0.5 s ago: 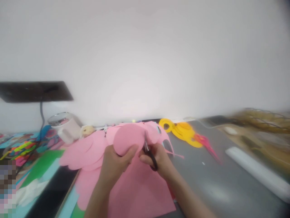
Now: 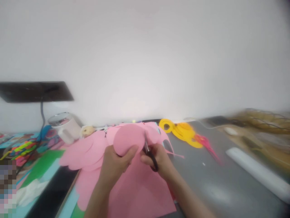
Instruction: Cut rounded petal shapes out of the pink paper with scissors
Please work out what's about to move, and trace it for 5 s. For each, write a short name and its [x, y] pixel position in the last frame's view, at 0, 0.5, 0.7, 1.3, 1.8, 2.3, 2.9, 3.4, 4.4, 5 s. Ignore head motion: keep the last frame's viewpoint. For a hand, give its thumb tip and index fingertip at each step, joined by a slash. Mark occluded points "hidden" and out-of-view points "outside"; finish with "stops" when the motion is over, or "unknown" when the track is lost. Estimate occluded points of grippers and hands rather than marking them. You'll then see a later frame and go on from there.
round pink paper petal: [129, 140] [129, 140] [129, 139] [128, 136] [129, 138] [120, 134] [124, 135] [127, 137] [131, 138] [132, 139]
curved pink paper offcut: [158, 134] [158, 134] [157, 134] [156, 135] [166, 135] [155, 140] hidden hidden hidden hidden
left hand: [137, 146]/[126, 169] [136, 145]/[126, 169] [136, 146]/[126, 168] [133, 143]/[127, 165] [134, 143]/[127, 168] [125, 137]/[122, 161] [130, 139]/[122, 162] [133, 140]/[125, 164] [136, 143]/[133, 164] [137, 144]/[134, 165]
right hand: [135, 160]/[147, 160] [136, 160]/[147, 159] [136, 159]/[148, 159] [139, 159]/[144, 159] [136, 158]/[142, 156] [146, 174]/[134, 159] [138, 160]/[133, 145] [139, 165]/[139, 158] [140, 157]/[143, 153] [140, 157]/[143, 153]

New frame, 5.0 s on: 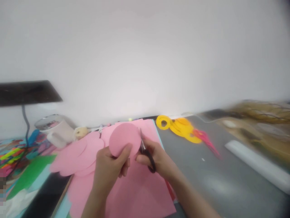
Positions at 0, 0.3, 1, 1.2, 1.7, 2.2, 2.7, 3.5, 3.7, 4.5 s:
left hand: [130, 145]/[127, 169] [130, 145]/[127, 170] [129, 143]/[126, 168] [128, 143]/[125, 168] [126, 143]/[122, 168] [124, 141]/[122, 165] [125, 142]/[119, 168] [123, 141]/[120, 166] [124, 141]/[121, 164] [131, 144]/[131, 163]
right hand: [133, 161]/[138, 155] [133, 159]/[141, 156] [134, 160]/[140, 160] [135, 160]/[140, 159] [136, 160]/[137, 158] [135, 160]/[136, 159] [135, 160]/[135, 156] [137, 152]/[138, 153] [136, 150]/[137, 149] [131, 163]/[139, 156]

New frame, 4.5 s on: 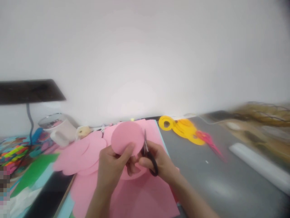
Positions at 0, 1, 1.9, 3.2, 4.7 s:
left hand: [135, 144]/[135, 163] [134, 143]/[134, 165] [130, 142]/[128, 165] [132, 143]/[129, 166] [132, 144]/[127, 168]
right hand: [136, 163]/[143, 156] [137, 161]/[142, 160] [138, 163]/[141, 160] [137, 155]/[144, 153] [136, 164]/[145, 158]

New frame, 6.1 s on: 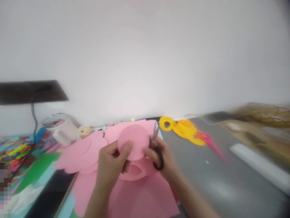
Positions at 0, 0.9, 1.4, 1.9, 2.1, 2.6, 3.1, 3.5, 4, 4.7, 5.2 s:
black-handled scissors: [156, 148] [153, 151] [163, 141] [158, 145] [159, 143] [162, 142] [152, 149] [151, 154] [150, 155] [150, 154] [154, 145]
round pink paper petal: [134, 142] [131, 148] [143, 139] [140, 143] [138, 143] [140, 144] [129, 144] [128, 149] [127, 151] [126, 152] [114, 139]
left hand: [132, 142]/[127, 161] [130, 141]/[121, 159] [140, 148]/[134, 161] [131, 141]/[130, 154] [130, 141]/[129, 153] [140, 145]/[136, 161] [124, 140]/[122, 156] [123, 143]/[116, 158] [122, 144]/[113, 161] [121, 145]/[114, 160] [109, 139]/[105, 153]
right hand: [141, 149]/[146, 147] [138, 153]/[144, 151] [151, 139]/[153, 139] [144, 147]/[148, 147] [145, 145]/[147, 142] [149, 142]/[152, 140] [140, 155]/[145, 154] [141, 165]/[144, 160] [139, 169]/[144, 161] [138, 165]/[149, 161] [142, 150]/[143, 144]

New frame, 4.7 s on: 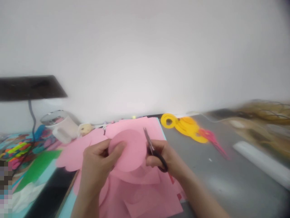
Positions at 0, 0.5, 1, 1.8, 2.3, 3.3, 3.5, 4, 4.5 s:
black-handled scissors: [153, 151] [157, 143] [151, 148] [170, 134] [173, 134] [170, 131] [164, 133] [164, 138] [168, 133]
round pink paper petal: [128, 150] [115, 136] [112, 147] [107, 162] [107, 162] hidden hidden hidden hidden
pink paper sheet with round holes: [141, 185] [141, 185] [141, 185] [141, 185] [149, 181] [113, 126] [110, 120] [128, 126] [126, 133]
left hand: [123, 142]/[116, 158] [110, 136]/[106, 151] unknown
right hand: [141, 163]/[151, 159] [144, 147]/[145, 142] [147, 147]/[147, 140] [162, 131]/[165, 128] [165, 130]/[169, 128] [163, 126]/[166, 121] [154, 131]/[158, 120] [152, 135]/[156, 133] [156, 131]/[156, 126]

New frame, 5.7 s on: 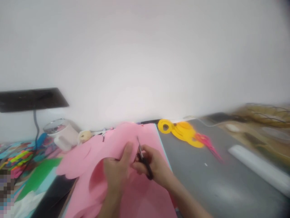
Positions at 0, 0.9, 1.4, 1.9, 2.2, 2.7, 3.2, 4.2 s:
black-handled scissors: [143, 159] [146, 154] [147, 154] [147, 154] [148, 154] stops
left hand: [132, 142]/[132, 155] [135, 144]/[136, 156] [136, 144]/[137, 155] [136, 143]/[138, 153] [137, 145]/[137, 151] [137, 144]/[137, 150] [138, 145]/[139, 155] [138, 146]/[139, 160]
right hand: [129, 169]/[137, 160] [134, 166]/[138, 154] [136, 162]/[142, 156] [135, 161]/[142, 156] [136, 163]/[143, 156] [137, 162]/[142, 158] stops

